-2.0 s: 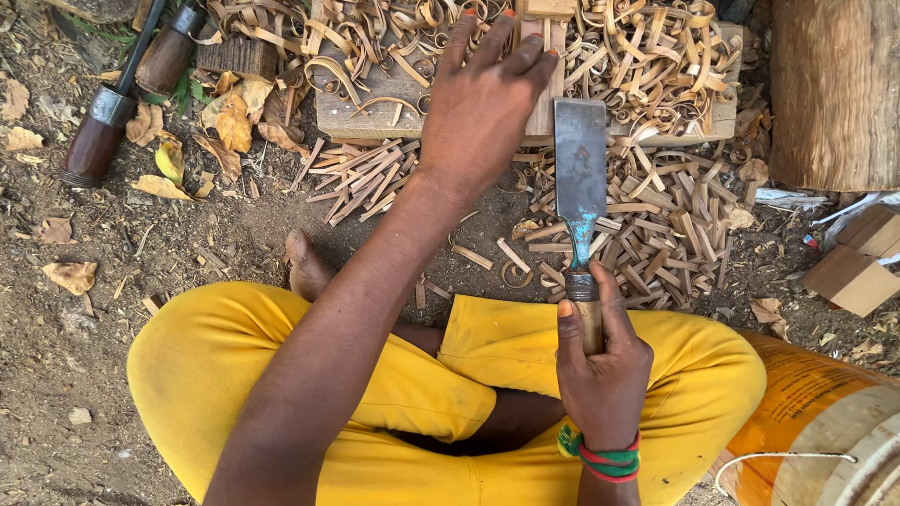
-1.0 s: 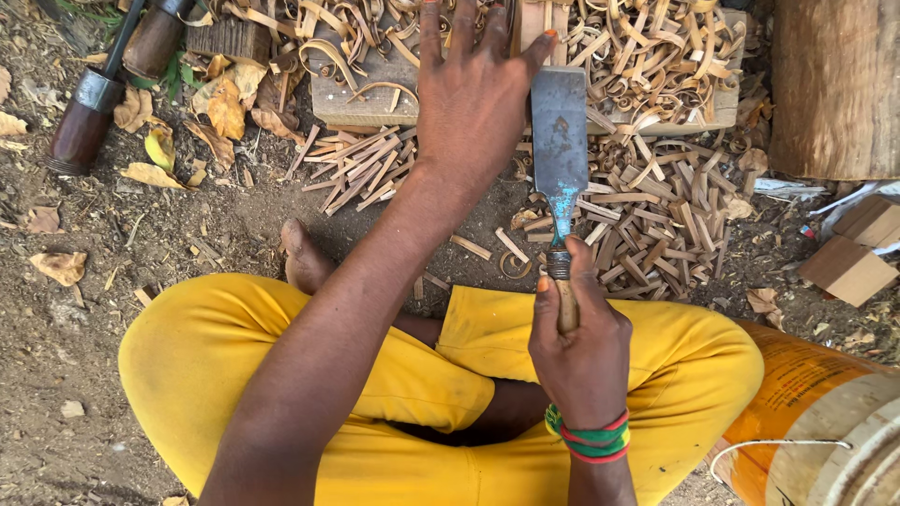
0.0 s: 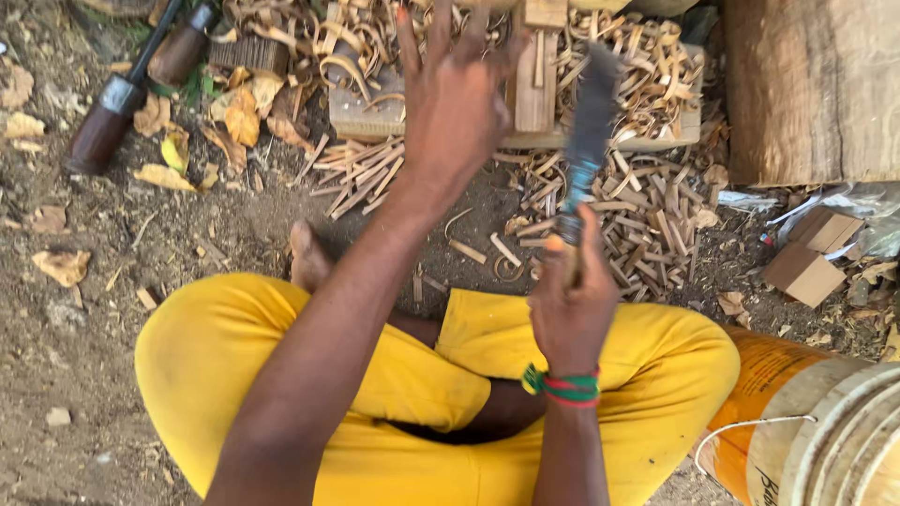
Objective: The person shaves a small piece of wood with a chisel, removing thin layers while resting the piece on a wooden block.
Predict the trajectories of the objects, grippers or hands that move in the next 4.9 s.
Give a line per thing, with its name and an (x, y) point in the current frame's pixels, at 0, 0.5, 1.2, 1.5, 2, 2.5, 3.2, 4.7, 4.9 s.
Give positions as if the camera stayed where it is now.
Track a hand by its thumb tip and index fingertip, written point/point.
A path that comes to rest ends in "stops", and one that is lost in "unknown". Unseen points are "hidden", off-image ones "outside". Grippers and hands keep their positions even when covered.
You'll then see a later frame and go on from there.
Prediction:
wide flat chisel with wooden handle: (582, 166) (552, 200) (562, 180) (558, 163) (590, 180) (541, 209) (533, 167) (552, 247) (567, 256)
small thin wood strip: (540, 59) (539, 52) (539, 57) (539, 57) (539, 57) (539, 57) hidden (415, 191) (413, 209)
left hand: (484, 90)/(525, 38) (517, 96)/(541, 68) (527, 109)/(530, 105) (524, 103)/(529, 71) (477, 69)/(523, 23) (507, 113)/(522, 111) (514, 98)/(518, 81) (415, 173)/(423, 140) (381, 177)/(388, 138)
right hand: (549, 228)/(574, 193) (541, 273)/(561, 234) (551, 258)/(565, 214) (540, 238)/(555, 195) (568, 257)/(593, 215) (528, 287)/(546, 246) (514, 243)/(533, 191) (532, 318)/(552, 279) (552, 327)/(570, 290)

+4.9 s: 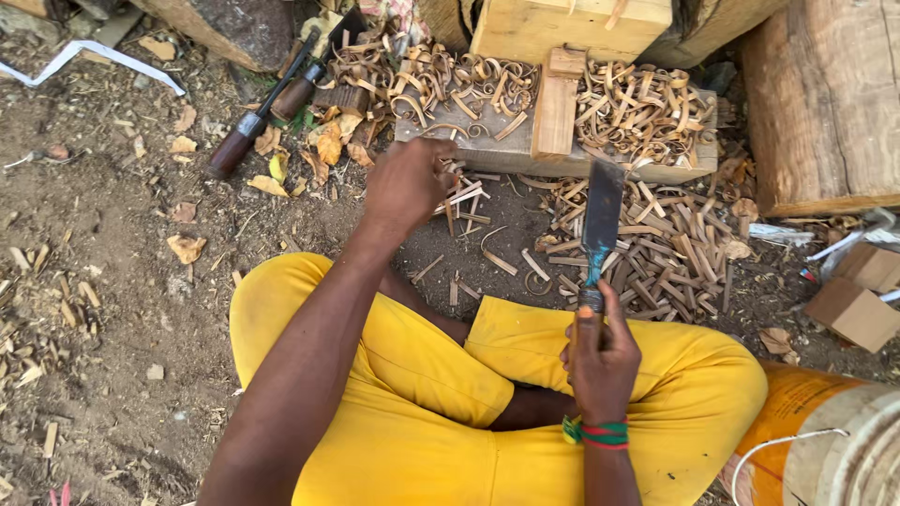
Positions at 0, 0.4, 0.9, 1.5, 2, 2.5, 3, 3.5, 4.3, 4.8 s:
wide flat chisel with wooden handle: (598, 249) (803, 303) (773, 274) (752, 279) (755, 280) (745, 277) (740, 267) (732, 265) (721, 263) (643, 262)
small flat brown wood strip: hidden hidden hidden hidden hidden (608, 261) (584, 170) (557, 97) (534, 102) (544, 105)
left hand: (443, 177)/(451, 148) (464, 167)/(472, 147) (528, 245)/(543, 238) (586, 302)/(597, 299) (610, 310)/(627, 308) (579, 263)/(599, 254) (552, 187)/(564, 169) (552, 105)/(555, 83) (518, 130)/(529, 117) (524, 131)/(541, 121)
right hand: (583, 310)/(601, 282) (724, 371)/(810, 348) (720, 334)/(781, 316) (707, 341)/(763, 328) (714, 338)/(766, 323) (707, 339)/(756, 324) (703, 327)/(754, 311) (697, 325)/(743, 309) (689, 324)/(734, 311) (619, 330)/(650, 305)

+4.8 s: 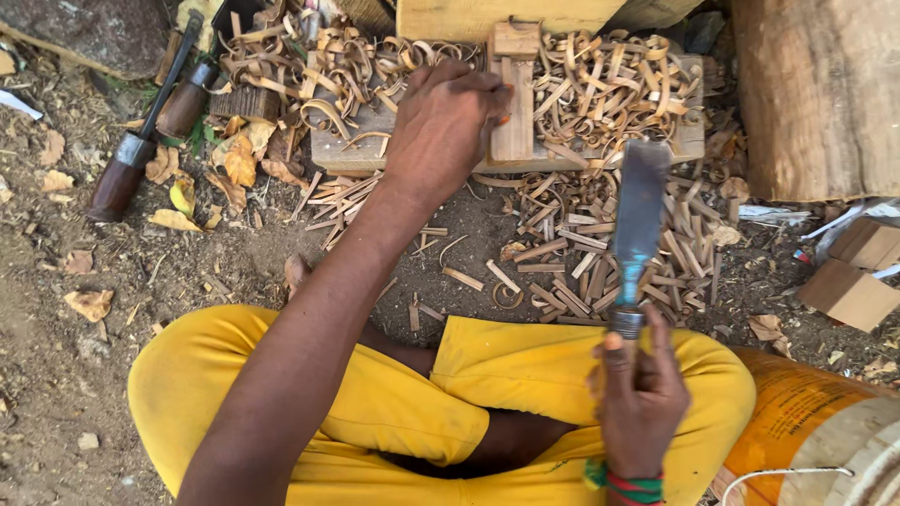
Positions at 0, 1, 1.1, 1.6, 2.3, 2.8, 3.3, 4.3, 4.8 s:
wide flat chisel with wooden handle: (634, 259) (531, 225) (525, 223) (528, 217) (527, 216) (528, 215) (529, 216) (596, 206) (555, 221)
small flat brown wood strip: (506, 79) (513, 74) (514, 75) (514, 74) (516, 69) (515, 70) (513, 75) (514, 61) (508, 67)
left hand: (485, 111)/(504, 97) (475, 131)/(507, 86) (480, 119)/(509, 81) (479, 115)/(511, 86) (488, 115)/(510, 92) (488, 116)/(512, 85) (521, 192)/(520, 167) (497, 113)/(519, 84) (502, 111)/(509, 92)
right hand: (611, 341)/(643, 306) (525, 306)/(548, 263) (520, 302)/(543, 261) (520, 298)/(544, 259) (519, 300)/(542, 264) (522, 297)/(542, 260) (524, 295)/(538, 251) (563, 285)/(585, 251) (533, 299)/(557, 264)

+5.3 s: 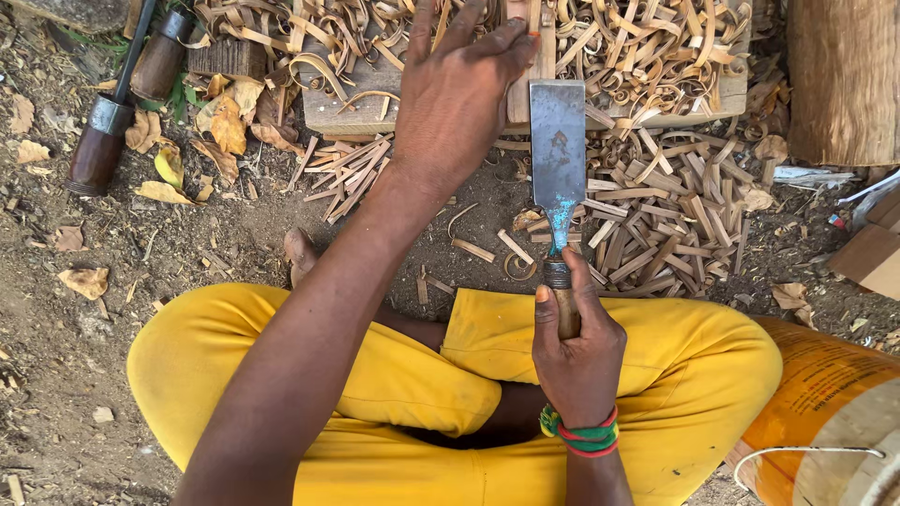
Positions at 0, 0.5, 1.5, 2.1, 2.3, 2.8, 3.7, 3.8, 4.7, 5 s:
wide flat chisel with wooden handle: (560, 205) (559, 203) (544, 194) (545, 192) (547, 191) (549, 192) (542, 127) (575, 145) (568, 211) (568, 210)
left hand: (508, 73)/(532, 47) (493, 69)/(535, 45) (495, 76)/(536, 46) (506, 65)/(526, 35) (497, 76)/(530, 49) (502, 72)/(535, 43) (516, 129)/(540, 71) (500, 119)/(527, 63) (499, 78)/(533, 48) (495, 84)/(533, 47)
right hand: (541, 288)/(566, 250) (537, 289)/(568, 245) (530, 285)/(551, 237) (529, 284)/(556, 240) (530, 283)/(557, 239) (534, 283)/(552, 236) (520, 223)/(541, 165) (543, 236)/(564, 188) (547, 289)/(572, 252) (539, 290)/(569, 250)

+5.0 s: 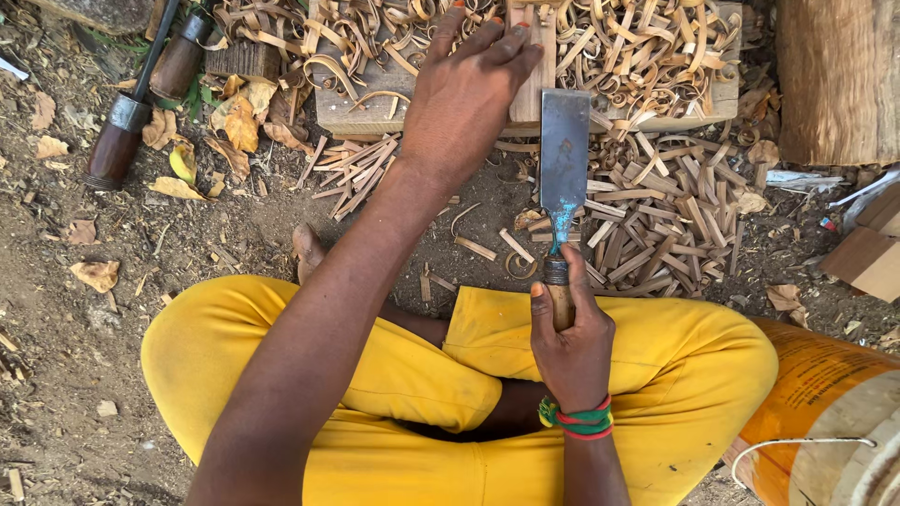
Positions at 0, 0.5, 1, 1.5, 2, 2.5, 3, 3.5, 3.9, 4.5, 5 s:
wide flat chisel with wooden handle: (562, 207) (561, 208) (565, 209) (542, 197) (545, 193) (543, 195) (539, 134) (564, 206) (552, 193) (551, 190) (543, 122)
left hand: (493, 87)/(529, 52) (521, 75)/(525, 62) (508, 77)/(532, 53) (488, 84)/(535, 59) (497, 89)/(534, 53) (535, 178)/(535, 138) (507, 119)/(526, 88) (503, 99)/(538, 51) (499, 91)/(533, 59) (512, 96)/(535, 56) (537, 113)/(539, 66)
right hand: (535, 284)/(564, 245) (534, 286)/(564, 244) (543, 295)/(573, 250) (528, 283)/(556, 239) (530, 286)/(551, 234) (527, 280)/(549, 232) (522, 215)/(542, 167) (547, 285)/(574, 245) (535, 275)/(561, 235) (536, 275)/(555, 230) (526, 227)/(547, 173)

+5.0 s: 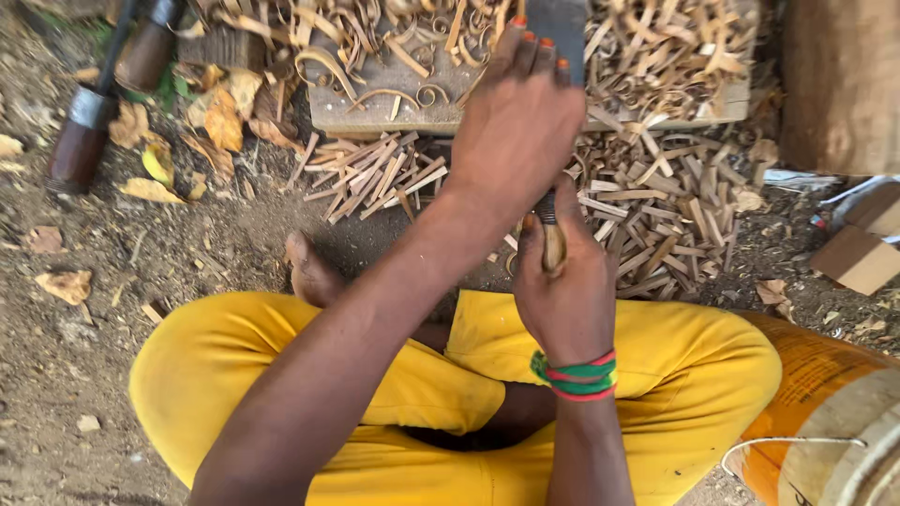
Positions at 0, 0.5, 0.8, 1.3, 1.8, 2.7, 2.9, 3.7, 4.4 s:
wide flat chisel with wooden handle: (553, 124) (617, 188) (553, 202) (552, 199) (554, 196) (541, 125) (580, 151) (569, 210) (560, 201)
left hand: (544, 112)/(548, 61) (493, 69)/(534, 18) (500, 81)/(543, 32) (507, 68)/(529, 36) (515, 69)/(533, 28) (539, 115)/(555, 78) (507, 109)/(539, 59) (530, 71)/(540, 55) (509, 63)/(544, 35)
right hand: (533, 234)/(557, 178) (581, 276)/(605, 233) (546, 284)/(569, 245) (543, 283)/(568, 244) (545, 283)/(563, 239) (522, 215)/(546, 160) (552, 231)/(564, 186) (546, 288)/(571, 250) (540, 285)/(570, 244)

